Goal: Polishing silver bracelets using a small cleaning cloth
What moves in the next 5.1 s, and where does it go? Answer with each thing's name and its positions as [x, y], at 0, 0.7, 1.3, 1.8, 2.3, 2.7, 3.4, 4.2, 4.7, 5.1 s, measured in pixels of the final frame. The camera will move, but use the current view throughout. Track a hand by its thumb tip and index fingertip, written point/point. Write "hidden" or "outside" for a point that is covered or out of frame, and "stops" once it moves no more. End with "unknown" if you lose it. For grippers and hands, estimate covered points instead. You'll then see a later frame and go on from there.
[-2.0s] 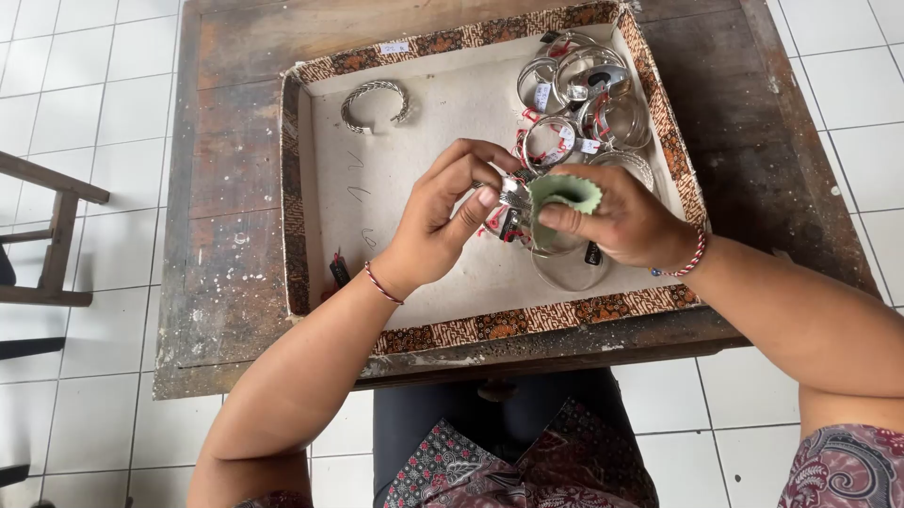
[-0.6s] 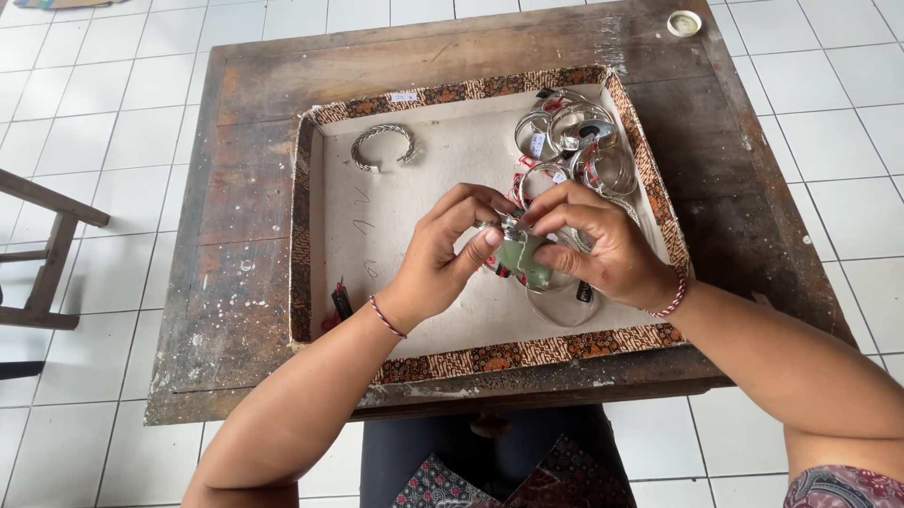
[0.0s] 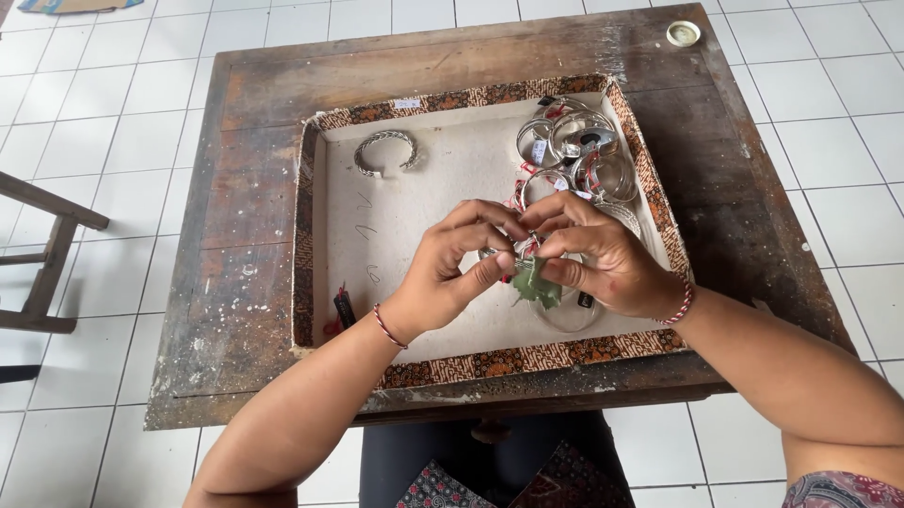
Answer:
small green polishing cloth: [534, 281] [529, 280] [526, 281] [522, 280] [525, 273] [525, 275] [520, 262] stops
shiny silver bracelet: [517, 248] [520, 241] [521, 241] [518, 238] [515, 240] [514, 241] [507, 228] stops
left hand: [516, 259]/[514, 270] [527, 257]/[517, 258] [525, 256]/[513, 259] [523, 254]/[510, 257] [506, 240]/[518, 236] [520, 253]/[511, 260] [491, 224]/[491, 245] [513, 236]/[506, 247] stops
right hand: [537, 272]/[540, 276] [529, 274]/[539, 277] [523, 274]/[533, 271] [519, 275]/[531, 269] [526, 268]/[540, 268] [524, 267]/[534, 265] [516, 249]/[530, 254] [512, 249]/[522, 254] stops

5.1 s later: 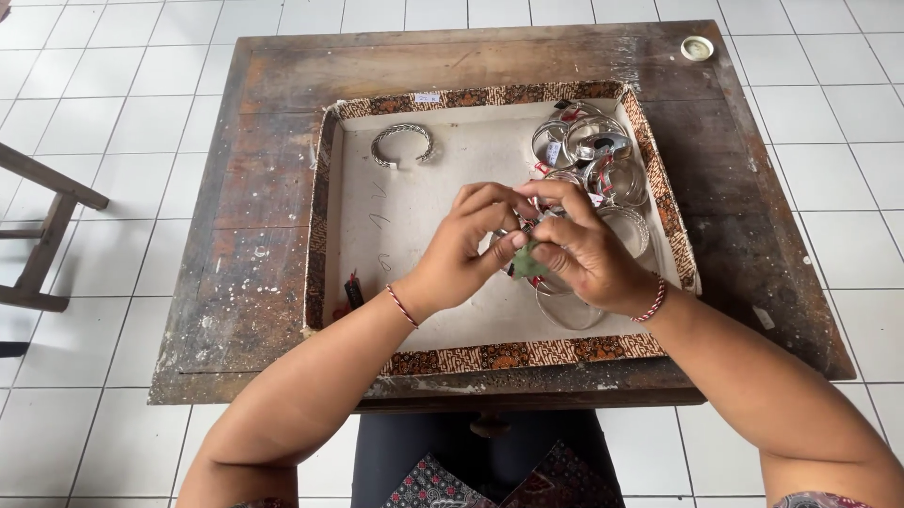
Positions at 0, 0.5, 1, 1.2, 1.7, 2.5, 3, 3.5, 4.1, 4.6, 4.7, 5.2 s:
small green polishing cloth: [528, 260] [531, 265] [532, 264] [539, 262] [542, 252] [539, 258] [556, 259] [541, 259] [537, 263] [546, 258] [547, 257] [554, 252]
shiny silver bracelet: [518, 227] [520, 236] [523, 225] [521, 226] [522, 223] [527, 225] [535, 217] [532, 218] [527, 223] [521, 225] [530, 221] [534, 226]
left hand: [528, 236]/[518, 245] [532, 246]/[522, 252] [531, 238]/[520, 248] [509, 237]/[509, 243] [505, 221]/[503, 237] [517, 229]/[511, 239] [508, 217]/[500, 235] [529, 232]/[515, 246] [525, 229]/[514, 247] [503, 208]/[495, 238] [517, 219]/[507, 242] [523, 222]/[519, 247]
right hand: [532, 249]/[536, 252] [535, 257]/[539, 260] [533, 255]/[540, 257] [543, 251]/[547, 246] [553, 242]/[547, 238] [547, 247]/[549, 248] [555, 243]/[561, 249] [537, 248]/[551, 254] [532, 249]/[548, 259] [547, 238]/[557, 256] [544, 238]/[556, 257] [553, 228]/[556, 250]

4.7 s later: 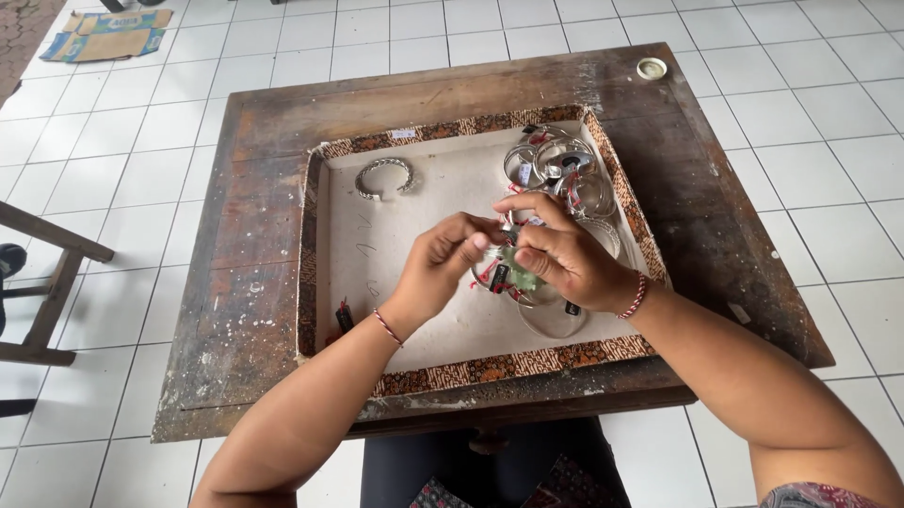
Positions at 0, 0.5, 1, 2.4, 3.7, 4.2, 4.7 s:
small green polishing cloth: [521, 270] [527, 264] [521, 267] [525, 281] [518, 288] [521, 272] [519, 275]
shiny silver bracelet: [503, 237] [506, 241] [502, 245] [505, 254] [504, 258] [499, 250] [501, 246]
left hand: [491, 237]/[484, 259] [496, 238]/[496, 262] [494, 237]/[492, 269] [495, 247]/[503, 270] [509, 261]/[499, 284] [498, 251]/[492, 257] [501, 255]/[497, 267]
right hand: [516, 252]/[531, 269] [522, 241]/[529, 262] [515, 249]/[527, 267] [514, 263]/[524, 276] [507, 273]/[521, 280] [515, 262]/[527, 274] [511, 260]/[525, 271]

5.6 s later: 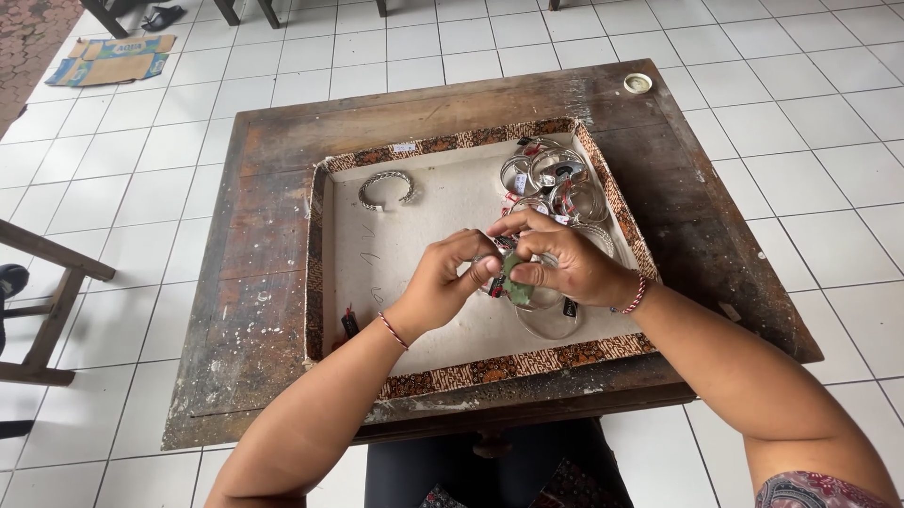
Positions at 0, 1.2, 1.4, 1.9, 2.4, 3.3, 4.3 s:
small green polishing cloth: [516, 279] [517, 273] [515, 273] [516, 248] [505, 274] stops
left hand: [497, 259]/[497, 272] [483, 247]/[483, 266] [508, 271]/[503, 289] [498, 255]/[497, 269] [498, 259]/[495, 269] [497, 259]/[496, 272] [503, 267]/[501, 269]
right hand: [509, 272]/[527, 278] [515, 261]/[527, 273] [509, 261]/[520, 276] [522, 229]/[509, 251] [514, 255]/[520, 271] [507, 267]/[517, 274] [508, 264]/[521, 271]

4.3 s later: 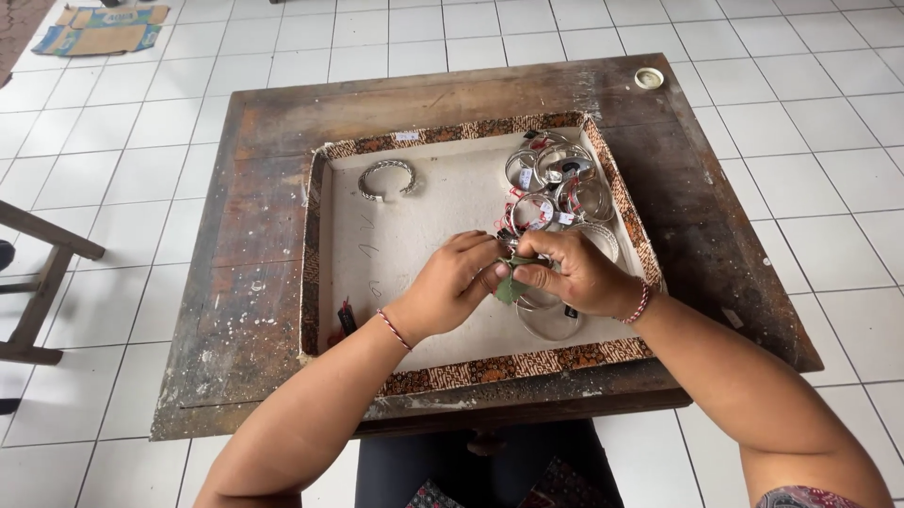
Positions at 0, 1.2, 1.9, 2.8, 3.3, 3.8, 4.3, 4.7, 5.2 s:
left hand: [507, 267]/[504, 269] [493, 250]/[497, 261] [503, 265]/[496, 271] [507, 269]/[506, 273] [505, 269]/[508, 270] [501, 267]/[513, 263] [501, 263]/[508, 265] [501, 268]/[509, 272] [497, 257]/[508, 267]

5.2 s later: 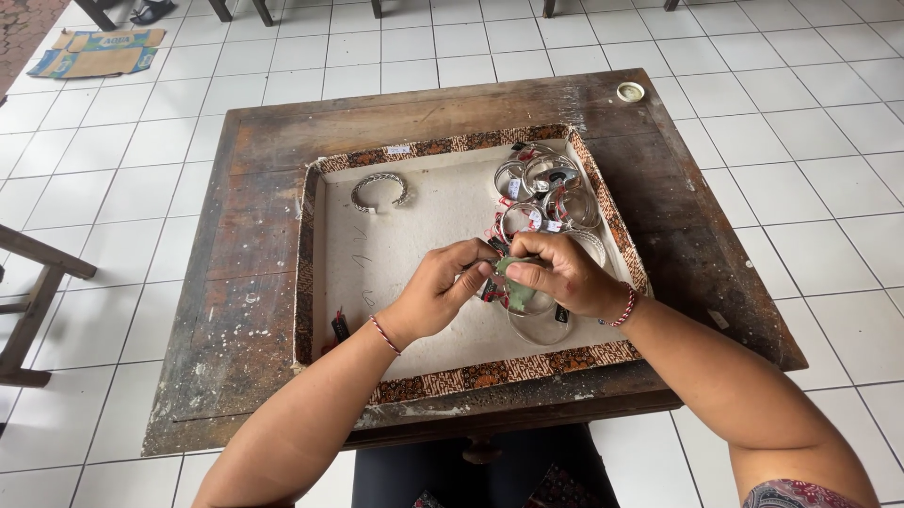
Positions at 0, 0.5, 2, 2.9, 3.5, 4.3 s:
small green polishing cloth: [516, 284] [509, 274] [503, 263] [507, 274] stops
shiny silver bracelet: [494, 268] [490, 263] [482, 256] [486, 261] [494, 254] [494, 247]
left hand: [488, 262]/[500, 271] [495, 269]/[499, 275] [493, 257]/[493, 261] [491, 261]/[491, 271] [480, 253]/[485, 260] [481, 264]/[492, 263]
right hand: [510, 264]/[520, 276] [508, 252]/[522, 274] [510, 248]/[516, 254] [505, 262]/[517, 271] [515, 252]/[524, 267] [507, 266]/[520, 275]

